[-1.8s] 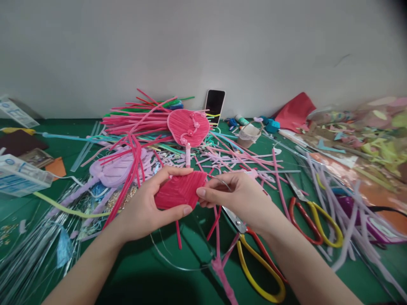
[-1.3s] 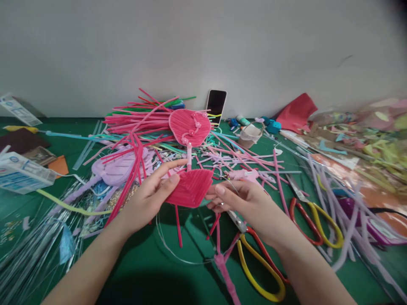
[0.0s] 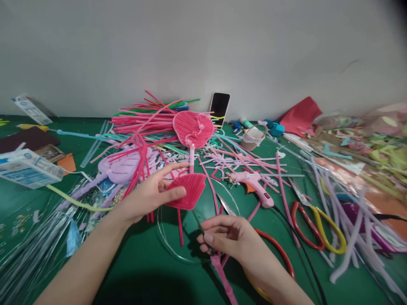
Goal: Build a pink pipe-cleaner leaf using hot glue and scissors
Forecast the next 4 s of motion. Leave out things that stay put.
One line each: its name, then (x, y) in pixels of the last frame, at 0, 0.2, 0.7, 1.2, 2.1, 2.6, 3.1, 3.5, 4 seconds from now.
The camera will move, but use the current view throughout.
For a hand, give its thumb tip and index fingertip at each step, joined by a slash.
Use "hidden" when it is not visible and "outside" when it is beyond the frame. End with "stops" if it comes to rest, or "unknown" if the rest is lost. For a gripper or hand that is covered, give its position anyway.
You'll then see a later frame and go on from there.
pink woven pipe-cleaner leaf on wire frame: (188, 190) (189, 186) (187, 183) (192, 179) (201, 166) (202, 161) (190, 169) (190, 169) (204, 157)
left hand: (191, 188)/(190, 165) (187, 187)/(188, 171) (189, 190)/(185, 169) (185, 169)/(188, 165) (182, 173)/(185, 180) (177, 168)/(187, 173) (152, 160)/(186, 174) (149, 155)/(187, 175) (181, 168)/(176, 136)
right hand: (204, 236)/(200, 229) (206, 230)/(202, 223) (203, 228)/(199, 221) (206, 222)/(202, 214) (254, 189)/(213, 197) (222, 211)/(215, 203) (206, 207)/(196, 198) (204, 206)/(195, 197) (218, 202)/(210, 195)

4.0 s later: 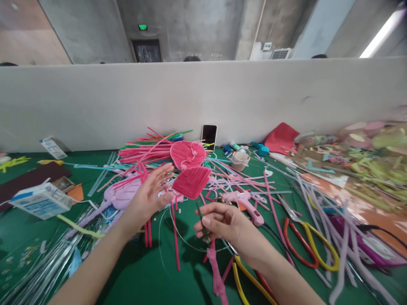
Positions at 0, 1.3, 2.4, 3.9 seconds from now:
pink woven pipe-cleaner leaf on wire frame: (192, 182) (154, 216) (162, 216) (157, 220)
long hot-pink pipe cleaner: (176, 235) (179, 237) (194, 151) (184, 147)
left hand: (174, 192)/(171, 166) (161, 221)/(161, 203) (176, 216)/(174, 209) (174, 210)/(171, 216)
right hand: (202, 218)/(200, 215) (178, 234)/(184, 238) (180, 182)/(183, 188) (163, 194)/(173, 189)

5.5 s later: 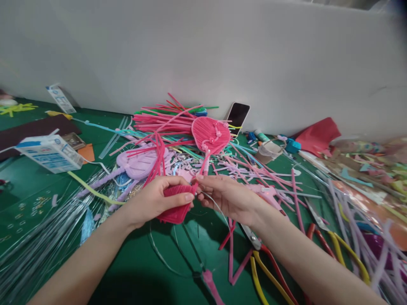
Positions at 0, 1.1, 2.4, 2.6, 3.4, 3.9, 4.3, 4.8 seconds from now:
pink woven pipe-cleaner leaf on wire frame: (177, 202) (171, 192) (188, 199) (192, 200) stops
long hot-pink pipe cleaner: hidden (223, 233) (226, 245) stops
pink hot glue gun: (266, 194) (266, 194) (283, 182) (280, 172) (253, 182) stops
left hand: (199, 198)/(194, 198) (184, 183)/(179, 179) (203, 196)/(195, 188) (208, 199)/(199, 192) stops

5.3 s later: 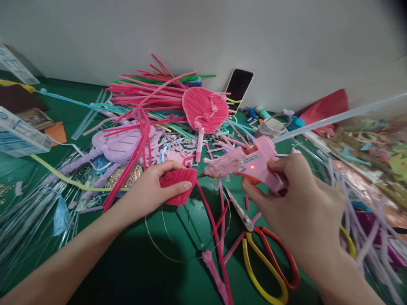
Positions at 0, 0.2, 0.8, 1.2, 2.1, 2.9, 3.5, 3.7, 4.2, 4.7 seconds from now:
pink woven pipe-cleaner leaf on wire frame: (179, 186) (178, 186) (179, 186) (179, 186) (179, 186) (179, 186) (179, 187) (179, 187) (171, 184) (144, 172)
pink hot glue gun: (250, 162) (252, 161) (248, 162) (249, 162) (248, 162) (248, 161) (251, 158) (252, 158) (258, 153) (257, 163)
left hand: (196, 183)/(188, 177) (195, 183)/(188, 176) (196, 182)/(189, 176) (196, 183)/(189, 176) (196, 183)/(188, 176) (197, 183)/(188, 176) (197, 183)/(189, 178) (198, 183)/(189, 179) (185, 177)/(179, 169) (162, 163)/(154, 156)
right hand: (255, 175)/(268, 175) (257, 174)/(271, 175) (254, 175)/(264, 176) (255, 176)/(266, 177) (254, 175)/(266, 178) (251, 174)/(265, 176) (253, 172)/(266, 171) (252, 173)/(267, 170) (251, 162)/(266, 160) (193, 159)/(196, 159)

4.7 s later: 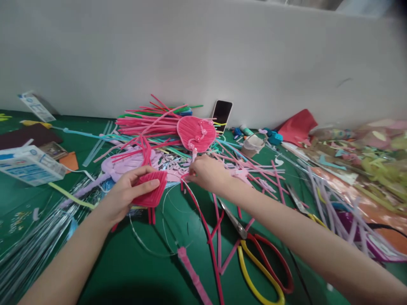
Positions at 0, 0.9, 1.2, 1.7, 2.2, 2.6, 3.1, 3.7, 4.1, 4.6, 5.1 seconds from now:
pink woven pipe-cleaner leaf on wire frame: (150, 189) (150, 188) (151, 189) (150, 187) (150, 187) (165, 194) (172, 197) (176, 202) stops
long hot-pink pipe cleaner: (209, 236) (208, 231) (208, 232) (210, 242) (248, 212) (224, 184) (220, 185) (210, 177) (209, 176) (200, 175) (194, 189)
left hand: (164, 181)/(157, 176) (163, 180)/(157, 176) (163, 180)/(158, 177) (163, 180)/(157, 173) (164, 179)/(158, 174) (178, 186)/(176, 181) (180, 192)/(179, 191) (190, 199)/(185, 197) stops
right hand: (189, 176)/(193, 175) (190, 185)/(190, 187) (191, 176)/(192, 179) (190, 203)/(198, 201) (213, 171)/(220, 178) (226, 182)/(222, 190) (222, 184)/(215, 187) (223, 167)/(215, 175) (221, 167)/(214, 176) (215, 179)/(202, 167) (190, 187)/(194, 189)

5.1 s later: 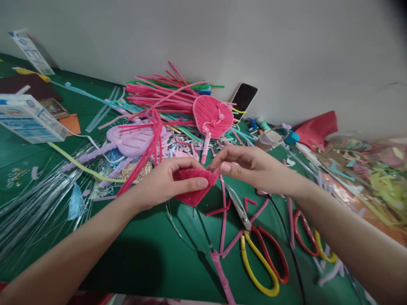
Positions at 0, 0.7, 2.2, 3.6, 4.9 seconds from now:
pink woven pipe-cleaner leaf on wire frame: (195, 185) (196, 191) (198, 188) (202, 191) (196, 189)
long hot-pink pipe cleaner: (219, 172) (230, 189) (222, 185) (225, 186) (221, 187)
left hand: (213, 182)/(204, 182) (215, 191)/(209, 191) (216, 199)/(206, 191) (210, 194)/(203, 190) (216, 193)/(208, 188)
right hand: (215, 170)/(214, 173) (235, 183)/(239, 188) (223, 181)/(226, 185) (224, 183)/(228, 188) (223, 185)/(225, 184)

